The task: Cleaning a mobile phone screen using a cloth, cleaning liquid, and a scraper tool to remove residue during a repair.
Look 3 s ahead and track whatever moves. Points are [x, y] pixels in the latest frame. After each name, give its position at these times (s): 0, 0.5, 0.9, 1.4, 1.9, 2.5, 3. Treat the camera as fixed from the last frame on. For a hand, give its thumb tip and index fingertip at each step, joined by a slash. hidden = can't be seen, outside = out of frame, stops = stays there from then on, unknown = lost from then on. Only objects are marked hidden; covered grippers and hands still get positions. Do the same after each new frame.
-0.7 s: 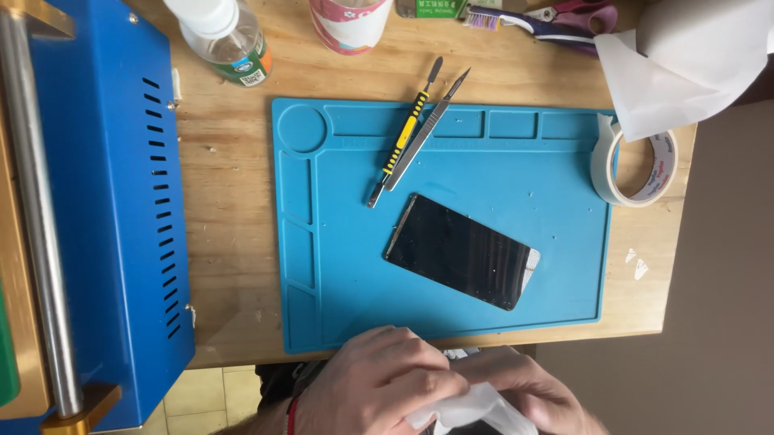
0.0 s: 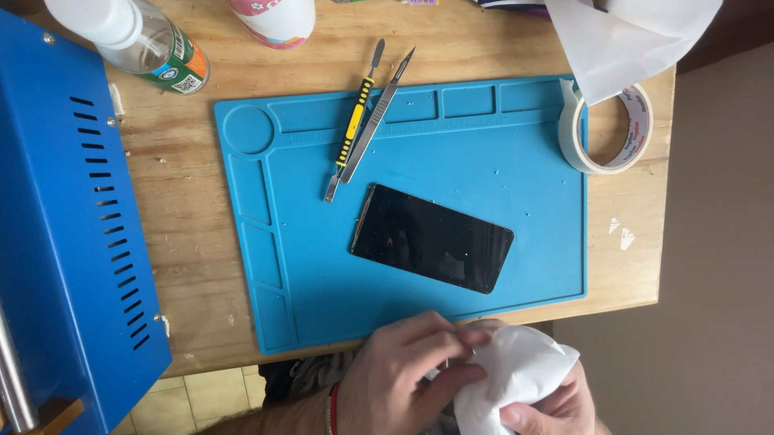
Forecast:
white cleaning cloth: [514, 375] [424, 292] [394, 287] [394, 283] [392, 272] [398, 280] [457, 277]
left hand: [482, 366]/[479, 349] [341, 257]/[352, 207] [328, 252]/[332, 190] [314, 235]/[321, 184] [313, 239]/[312, 188] [309, 247]/[313, 191] [310, 247]/[319, 209]
right hand: [506, 407]/[475, 349] [452, 290]/[445, 293] [407, 277]/[412, 278] [398, 274]/[397, 274] [390, 273]/[388, 254] [403, 287]/[412, 291] [468, 284]/[443, 260]

